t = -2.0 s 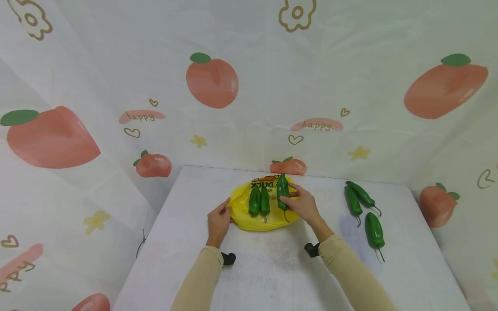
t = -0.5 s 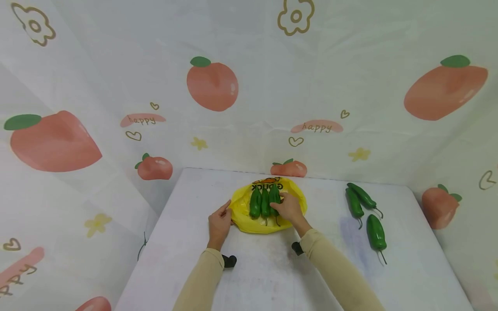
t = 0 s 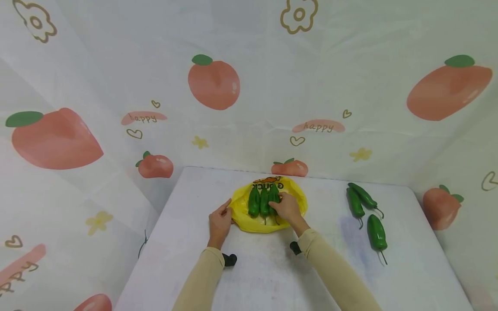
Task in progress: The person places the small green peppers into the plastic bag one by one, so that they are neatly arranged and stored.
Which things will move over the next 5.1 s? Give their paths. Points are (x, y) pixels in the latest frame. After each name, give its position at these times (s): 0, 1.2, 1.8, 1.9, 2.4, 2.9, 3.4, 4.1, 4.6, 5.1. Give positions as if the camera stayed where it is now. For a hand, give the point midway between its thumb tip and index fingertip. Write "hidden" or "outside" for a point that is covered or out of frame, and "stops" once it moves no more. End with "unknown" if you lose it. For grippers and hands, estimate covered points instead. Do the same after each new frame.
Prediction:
right hand: (272, 200) (269, 195) (275, 198) (277, 198) (283, 198) (294, 197) (306, 195) (323, 196) (332, 197) (342, 196)

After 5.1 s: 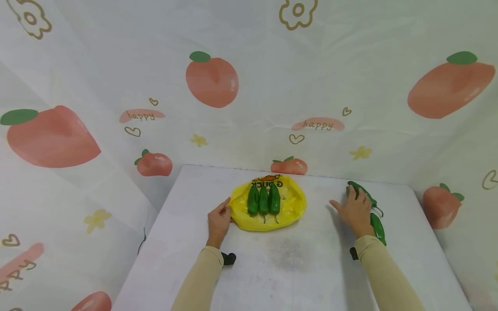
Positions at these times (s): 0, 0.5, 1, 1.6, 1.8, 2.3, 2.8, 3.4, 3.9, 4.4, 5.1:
slender green pepper: (353, 203) (353, 203) (348, 197) (344, 199) (342, 199) (335, 201) (327, 199) (315, 192) (306, 190) (299, 191) (290, 192)
right hand: (342, 195) (348, 195) (350, 197) (349, 196) (347, 195) (338, 195) (330, 192) (317, 185) (308, 184) (300, 185) (290, 187)

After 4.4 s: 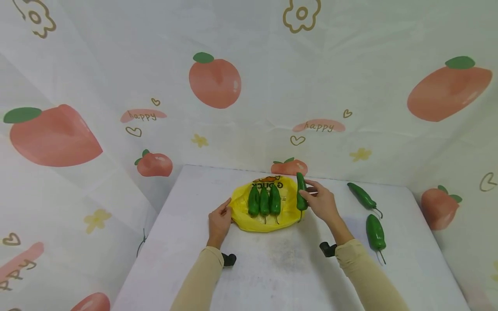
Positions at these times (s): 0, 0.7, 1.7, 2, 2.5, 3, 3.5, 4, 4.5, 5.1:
slender green pepper: (301, 192) (291, 193) (287, 198) stops
right hand: (301, 186) (291, 188) (285, 194) (284, 194) (283, 195) (287, 195) (292, 196) (302, 198) (312, 201) (324, 203)

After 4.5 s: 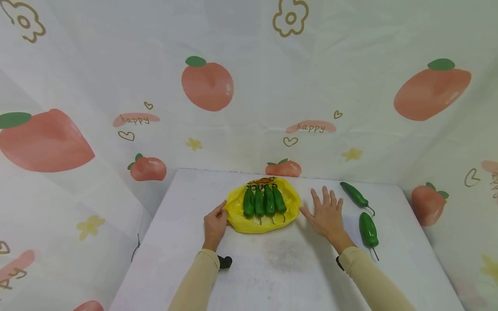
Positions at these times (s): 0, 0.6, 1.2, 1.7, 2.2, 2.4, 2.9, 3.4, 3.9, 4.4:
plump green pepper: (368, 230) (368, 230) (368, 230) (368, 230) (368, 230) (368, 230) (367, 227) (367, 228) (364, 228) (356, 223)
right hand: (306, 201) (318, 203) (330, 205) (342, 207) (355, 210) (360, 212) (368, 217) (370, 220) (367, 222) (359, 217)

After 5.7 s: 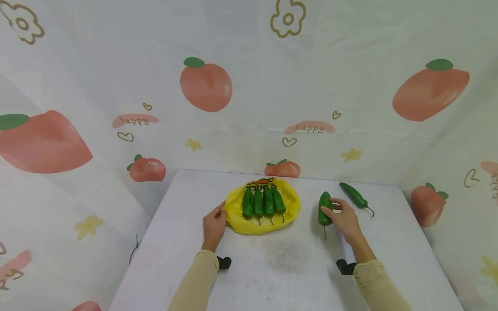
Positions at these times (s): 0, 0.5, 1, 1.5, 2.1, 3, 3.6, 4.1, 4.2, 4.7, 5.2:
plump green pepper: (325, 209) (312, 206) (301, 204) (290, 202) (278, 199) (262, 199) (258, 200) (254, 199) stops
right hand: (326, 205) (313, 201) (299, 199) (289, 197) (276, 194) (261, 193) (256, 194) stops

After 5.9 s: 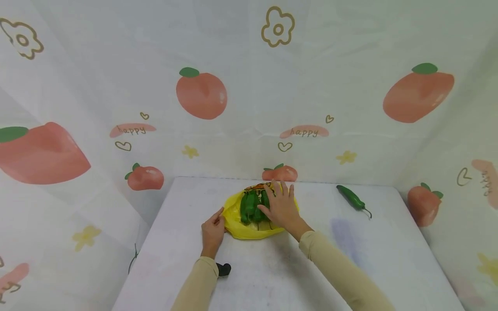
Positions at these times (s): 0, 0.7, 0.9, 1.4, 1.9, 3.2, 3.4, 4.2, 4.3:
right hand: (260, 196) (275, 194) (282, 194) (294, 195) (306, 197) (340, 201) (345, 200) (356, 199) (356, 199)

